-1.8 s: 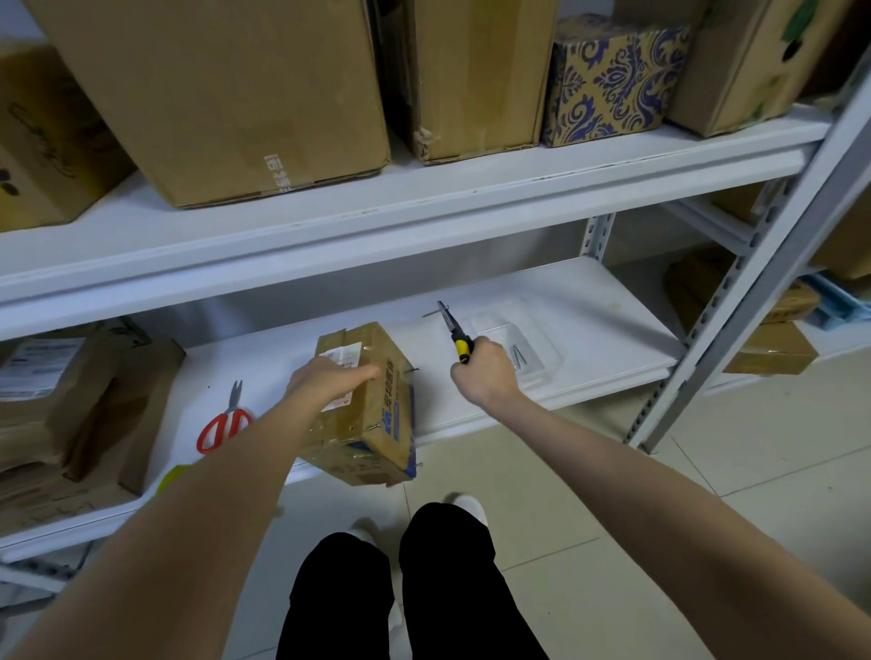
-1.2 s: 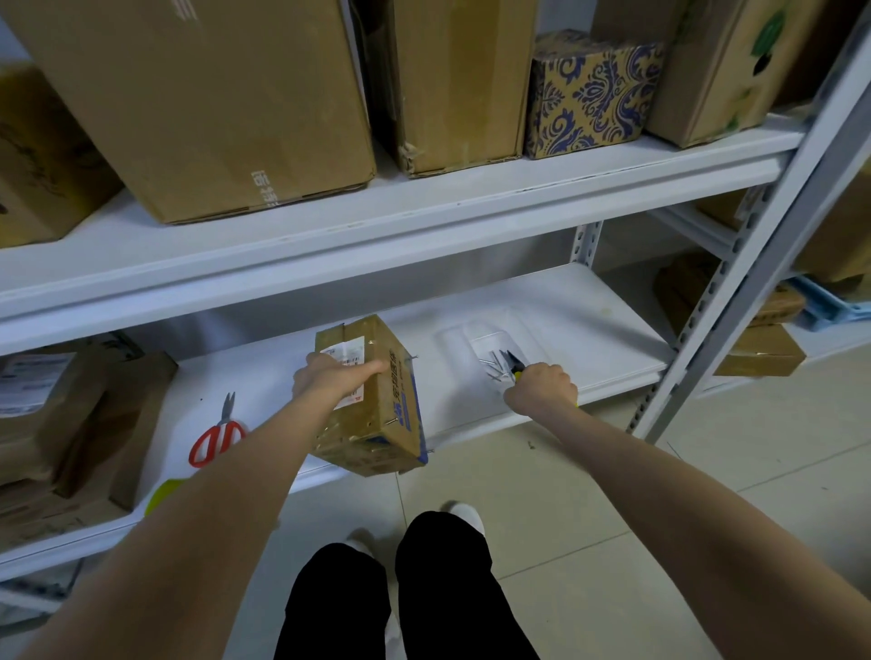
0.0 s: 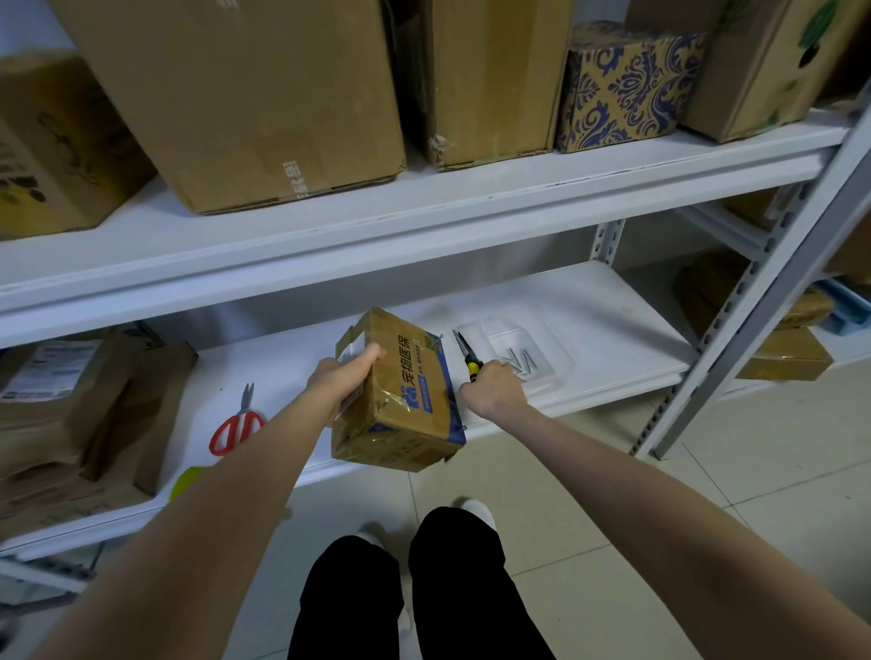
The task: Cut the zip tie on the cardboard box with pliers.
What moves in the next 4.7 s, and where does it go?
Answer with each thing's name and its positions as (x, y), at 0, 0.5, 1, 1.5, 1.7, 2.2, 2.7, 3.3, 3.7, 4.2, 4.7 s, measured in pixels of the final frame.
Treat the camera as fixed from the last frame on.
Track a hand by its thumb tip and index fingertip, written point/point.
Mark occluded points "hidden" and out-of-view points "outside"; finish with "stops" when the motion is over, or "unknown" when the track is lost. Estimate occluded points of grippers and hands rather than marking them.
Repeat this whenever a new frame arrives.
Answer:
small cardboard box with white label: (397, 391) (400, 396) (400, 387) (377, 394) (383, 392) (381, 380) (348, 376) (355, 375) (347, 376) (360, 375) (358, 379)
yellow-handled needle-nose pliers: (470, 358) (461, 357) (466, 353) (508, 334) (532, 341) (504, 357) (462, 398) (464, 384) (456, 390) (459, 382) (515, 349)
small metal nail: (440, 336) (457, 333) (474, 330) (490, 327) hidden hidden hidden hidden hidden hidden hidden
small metal nail: hidden hidden hidden hidden hidden hidden (431, 374) (431, 370) (431, 368) (445, 367) (500, 349)
left hand: (386, 348)/(368, 371) (386, 349)/(370, 373) (400, 338)/(375, 357) (379, 345)/(344, 356) (388, 349)/(348, 353) (375, 345)/(329, 360) (332, 343)/(291, 376) (334, 341)/(315, 373) (330, 341)/(309, 375) (342, 339)/(315, 372) (346, 350)/(295, 379)
right hand: (463, 391)/(477, 387) (468, 390)/(474, 389) (469, 385)/(472, 387) (513, 361)/(512, 362) (530, 367)/(534, 374) (510, 386)/(516, 383) (478, 424)/(483, 421) (481, 411)/(484, 397) (471, 416)/(473, 402) (479, 408)/(479, 406) (525, 377)/(528, 373)

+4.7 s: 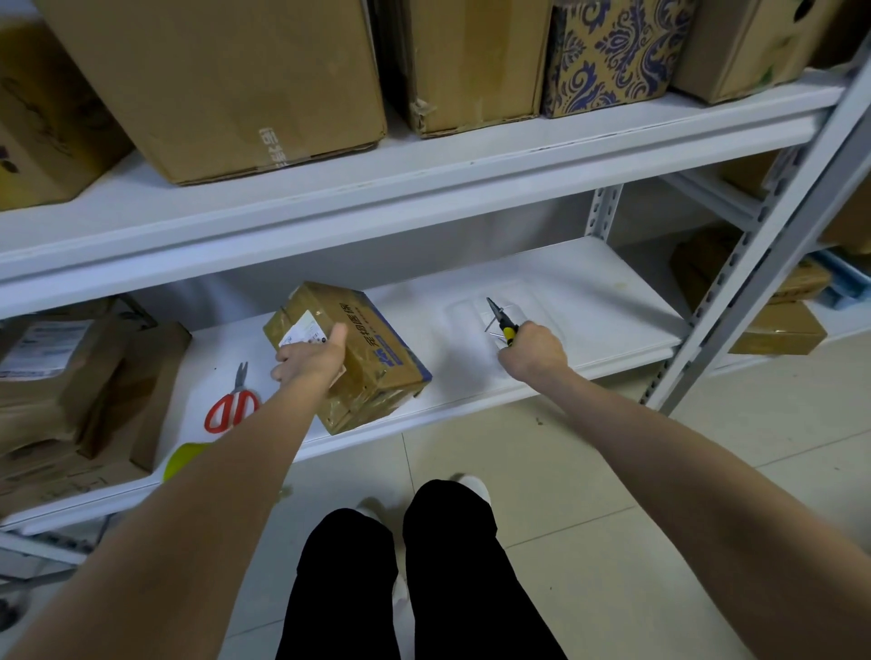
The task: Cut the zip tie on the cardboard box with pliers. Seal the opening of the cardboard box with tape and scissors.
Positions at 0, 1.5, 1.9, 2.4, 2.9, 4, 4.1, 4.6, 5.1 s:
small cardboard box with white label: (348, 355) (330, 352) (321, 363) (361, 368) (382, 368) (378, 363) (375, 363) (354, 360) (359, 351)
yellow-handled needle-nose pliers: (505, 324) (409, 366) (427, 333) (513, 322) (522, 321) (515, 333) stops
left hand: (335, 326)/(286, 356) (316, 313)/(287, 353) (313, 327)/(260, 361) (376, 326)/(317, 328) (416, 351)/(372, 313) (378, 370)/(394, 308) (374, 366)/(391, 306) (320, 355)/(290, 334) (319, 366)/(310, 347)
right hand: (514, 351)/(518, 347) (434, 389)/(420, 367) (444, 361)/(436, 346) (516, 348)/(521, 349) (506, 341)/(547, 325) (468, 315)/(477, 299) (437, 329)/(436, 305) (379, 396)/(399, 311) (365, 379)/(381, 332)

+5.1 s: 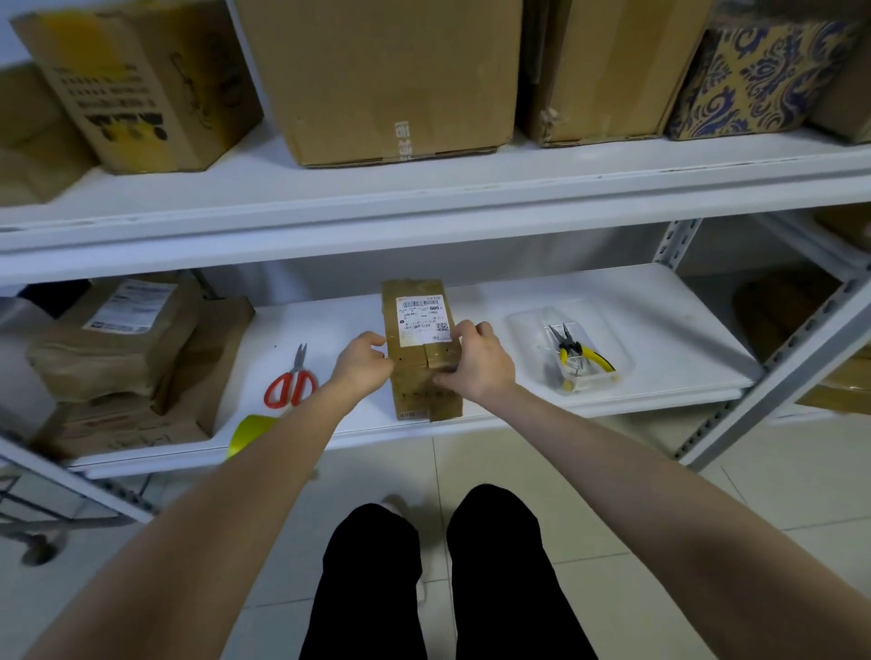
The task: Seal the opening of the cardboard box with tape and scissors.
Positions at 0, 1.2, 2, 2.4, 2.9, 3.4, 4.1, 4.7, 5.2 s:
yellow tape roll: (250, 434) (257, 450) (272, 437) (266, 431) (287, 440) (339, 429) (366, 431) (379, 421) (388, 445)
left hand: (391, 359)/(382, 338) (283, 406)/(277, 418) (273, 396)/(267, 402) (311, 391)/(295, 396) (331, 388)/(323, 394) (374, 377)/(353, 386) (384, 373)/(368, 389) (379, 372)/(367, 384) (393, 397)/(383, 409)
right hand: (434, 377)/(454, 333) (313, 425)/(312, 428) (320, 424)/(311, 420) (336, 366)/(319, 368) (367, 373)/(371, 385) (411, 344)/(408, 355) (401, 334)/(401, 346) (384, 329)/(381, 335) (393, 347)/(391, 352)

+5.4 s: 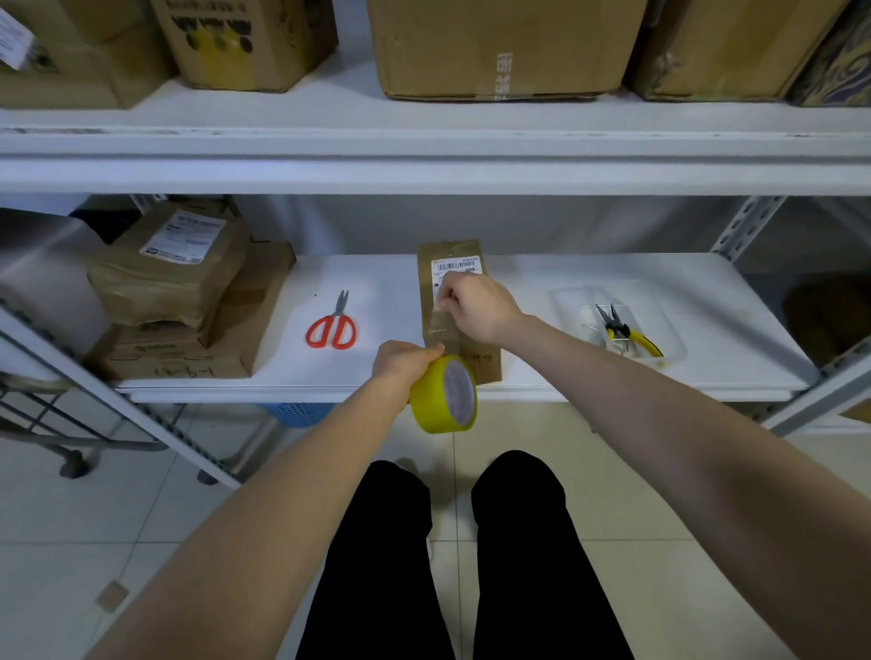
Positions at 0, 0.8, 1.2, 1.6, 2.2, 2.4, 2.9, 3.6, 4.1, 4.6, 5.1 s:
yellow tape roll: (444, 395) (439, 397) (428, 376) (383, 353) (374, 362) (383, 357) (396, 334) (393, 345) (391, 341) (424, 353) (448, 393)
left hand: (448, 347)/(434, 360) (437, 343)/(438, 359) (430, 326)/(430, 335) (394, 292)/(387, 307) (385, 299)/(380, 315) (398, 295)/(393, 311) (418, 277)/(412, 292) (417, 290)/(410, 306) (408, 286)/(406, 298) (425, 296)/(427, 310) (433, 338)/(434, 351)
right hand: (450, 296)/(444, 302) (468, 299)/(464, 302) (477, 288)/(470, 291) (450, 283)/(453, 262) (444, 331)/(448, 327) (471, 358)/(461, 348) (469, 339)/(459, 301) (470, 294)/(482, 275) (420, 331)/(487, 285) (445, 273)/(450, 287) (436, 303)/(438, 308)

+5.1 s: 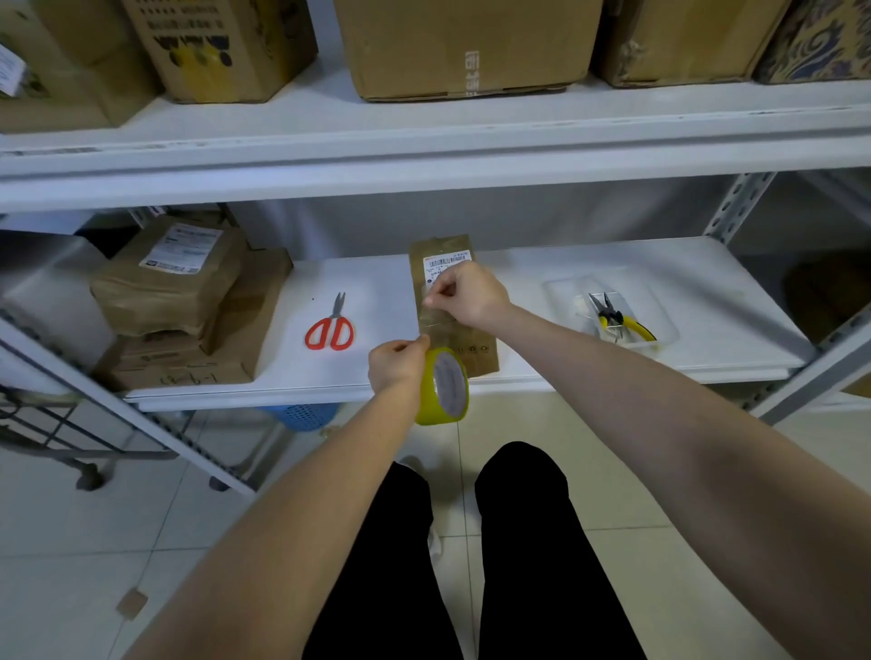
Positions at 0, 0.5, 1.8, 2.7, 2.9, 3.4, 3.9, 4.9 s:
red-handled scissors: (332, 324) (332, 324) (332, 324) (332, 324) (332, 324) (332, 324) (323, 291) (340, 310)
left hand: (424, 333)/(426, 346) (430, 333)/(432, 351) (445, 337)/(442, 352) (452, 343)/(449, 361) (451, 352)/(444, 357) (452, 359)/(430, 370) (355, 340)/(333, 340) (348, 368)/(335, 374)
right hand: (426, 299)/(429, 304) (426, 304)/(429, 303) (440, 329)/(444, 313) (442, 339)/(440, 311) (436, 346)/(440, 310) (433, 343)/(437, 304) (410, 310)/(410, 290) (374, 298)/(369, 298)

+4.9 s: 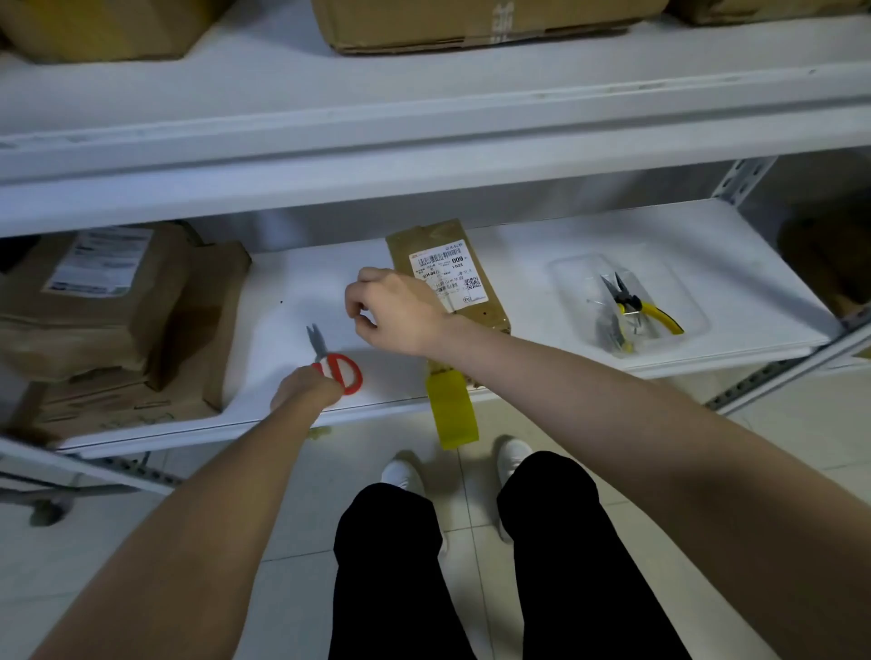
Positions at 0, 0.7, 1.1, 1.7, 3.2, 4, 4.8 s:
yellow tape roll: (452, 407) (452, 407) (452, 407) (454, 420) (431, 428) (447, 436) (410, 450)
red-handled scissors: (329, 363) (350, 336) (494, 355) (442, 327) (539, 385) (506, 394) (535, 392)
left hand: (334, 386)/(319, 394) (363, 361)/(364, 366) (430, 385)/(420, 392) (470, 385)/(448, 379) (443, 383)/(436, 383) (448, 390)/(443, 391) (424, 400)/(401, 400)
right hand: (362, 313)/(355, 312) (331, 356)/(355, 373) (466, 352)/(476, 353) (444, 332)/(456, 305) (498, 384)/(549, 394) (462, 405)/(515, 397) (490, 408)/(543, 387)

